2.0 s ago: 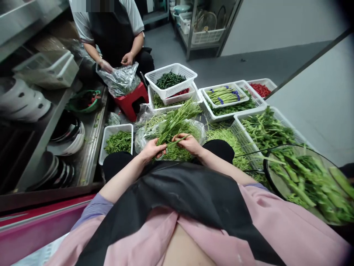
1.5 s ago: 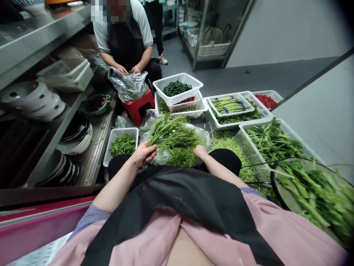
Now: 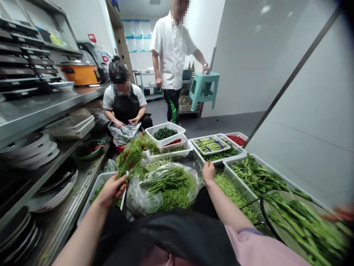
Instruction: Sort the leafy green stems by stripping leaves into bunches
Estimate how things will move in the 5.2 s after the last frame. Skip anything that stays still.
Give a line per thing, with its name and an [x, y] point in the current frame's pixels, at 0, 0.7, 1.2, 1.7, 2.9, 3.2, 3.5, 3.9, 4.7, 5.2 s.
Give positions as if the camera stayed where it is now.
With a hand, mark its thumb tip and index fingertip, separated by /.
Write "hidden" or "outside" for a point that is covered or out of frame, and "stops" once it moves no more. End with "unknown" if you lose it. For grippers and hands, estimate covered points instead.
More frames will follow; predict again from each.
bunch of leafy green stems: [133, 157] [108, 133] [149, 148] [159, 156] [163, 162] [160, 160] [164, 159] [167, 164] [151, 154] [164, 161]
left hand: [129, 172]/[124, 178] [105, 168]/[104, 172] [135, 176]/[132, 178] [150, 181]/[145, 183] [158, 178]/[152, 180] [158, 177]/[151, 178] [162, 179]/[156, 177] unknown
right hand: [208, 160]/[204, 162] [186, 187]/[186, 188] [179, 179]/[174, 178] [178, 164]/[179, 164] [171, 178]/[172, 179] [178, 179]/[180, 181] [185, 172]/[187, 172] [175, 184]/[176, 184] [188, 166]/[188, 170] [170, 181]/[169, 181]

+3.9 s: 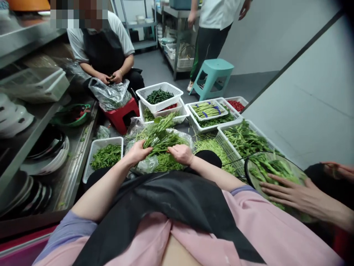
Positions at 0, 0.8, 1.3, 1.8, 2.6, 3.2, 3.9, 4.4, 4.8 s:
bunch of leafy green stems: [159, 133] [140, 123] [156, 130] [159, 133] [165, 137] [161, 141] [157, 142] [157, 138] [160, 140]
right hand: [167, 152]/[169, 152] [181, 134]/[181, 139] [162, 150]/[161, 149] [189, 137]/[188, 140] [169, 148]/[167, 144] [175, 141]/[173, 134] [177, 154]/[178, 155] [191, 133]/[193, 139] [179, 138]/[180, 139]

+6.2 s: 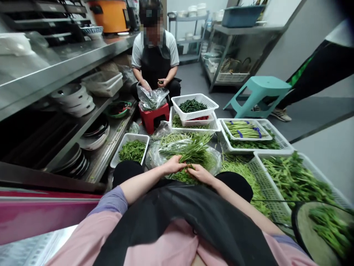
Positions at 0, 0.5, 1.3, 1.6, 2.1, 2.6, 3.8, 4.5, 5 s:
bunch of leafy green stems: [194, 150] [205, 160] [191, 162] [192, 150] [201, 154] [196, 150] [192, 154] [177, 147] [175, 145]
left hand: [189, 166]/[185, 165] [190, 172]/[187, 171] [185, 164]/[182, 166] [180, 157]/[176, 162] [187, 162]/[183, 166] [184, 164]/[177, 164] [173, 168]/[165, 169] [159, 163]/[155, 163] [157, 164]/[153, 163]
right hand: [186, 170]/[188, 173] [240, 157]/[241, 162] [169, 139]/[169, 140] [204, 164]/[203, 164] [194, 159]/[197, 162] [197, 164]/[198, 160] [211, 158]/[210, 160] [220, 155]/[224, 156] [206, 153]/[204, 159]

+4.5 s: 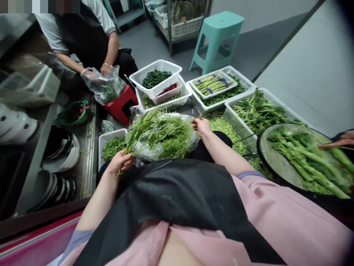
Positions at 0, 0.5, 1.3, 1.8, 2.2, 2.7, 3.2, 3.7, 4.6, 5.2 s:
bunch of leafy green stems: [146, 132] [143, 130] [141, 131] [151, 133] [151, 133] [152, 137] [151, 138] [152, 138] [155, 137] [148, 135]
left hand: [133, 155]/[131, 156] [131, 158]/[129, 158] [127, 158]/[126, 159] [136, 162]/[136, 162] [135, 161]/[135, 161] [138, 162]/[137, 161] [139, 162]/[137, 161] [139, 163]/[138, 162] [138, 164]/[136, 163] [129, 159]/[128, 159]
right hand: [191, 121]/[194, 120] [176, 125]/[177, 131] [185, 135]/[186, 135] [170, 127]/[169, 128] [173, 132]/[169, 126] [175, 137]/[167, 128] [171, 138]/[167, 131] [171, 138]/[170, 134] [174, 133]/[171, 129] [184, 135]/[183, 136]

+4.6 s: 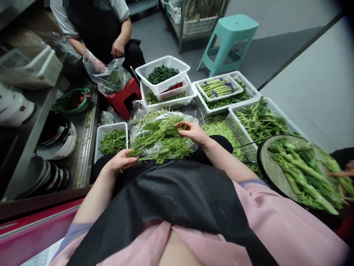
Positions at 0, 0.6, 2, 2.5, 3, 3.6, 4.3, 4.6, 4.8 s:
bunch of leafy green stems: [158, 134] [150, 132] [155, 127] [155, 126] [156, 128] [156, 127] [163, 128] [165, 130] [170, 128]
left hand: [138, 160]/[136, 159] [129, 154]/[128, 154] [143, 143]/[142, 143] [142, 142]/[139, 145] [143, 141]/[145, 139] [150, 141]/[150, 139] [155, 143]/[156, 141] [159, 146]/[157, 142] [163, 145]/[160, 142]
right hand: [177, 132]/[175, 128] [185, 135]/[184, 136] [176, 131]/[171, 130] [179, 133]/[170, 129] [178, 136]/[178, 135] [186, 126]/[184, 124] [171, 140]/[173, 142] [191, 119]/[188, 122] [165, 139]/[166, 139]

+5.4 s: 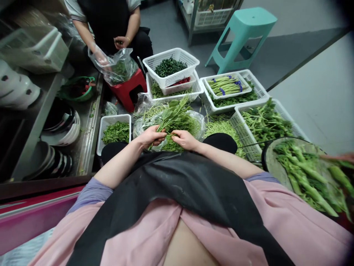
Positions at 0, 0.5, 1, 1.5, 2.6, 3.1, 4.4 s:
bunch of leafy green stems: [173, 117] [170, 100] [170, 109] [176, 115] [154, 109] [150, 104] [144, 102]
left hand: [170, 136]/[163, 133] [170, 130]/[162, 128] [166, 125]/[163, 127] [165, 132]/[166, 135] [157, 133]/[150, 132] [153, 134]/[145, 134] [146, 135]/[139, 136]
right hand: [171, 137]/[172, 141] [194, 122]/[193, 122] [179, 135]/[179, 134] [168, 126]/[171, 127] [189, 132]/[189, 131] [182, 123]/[181, 122] [183, 135]/[189, 139]

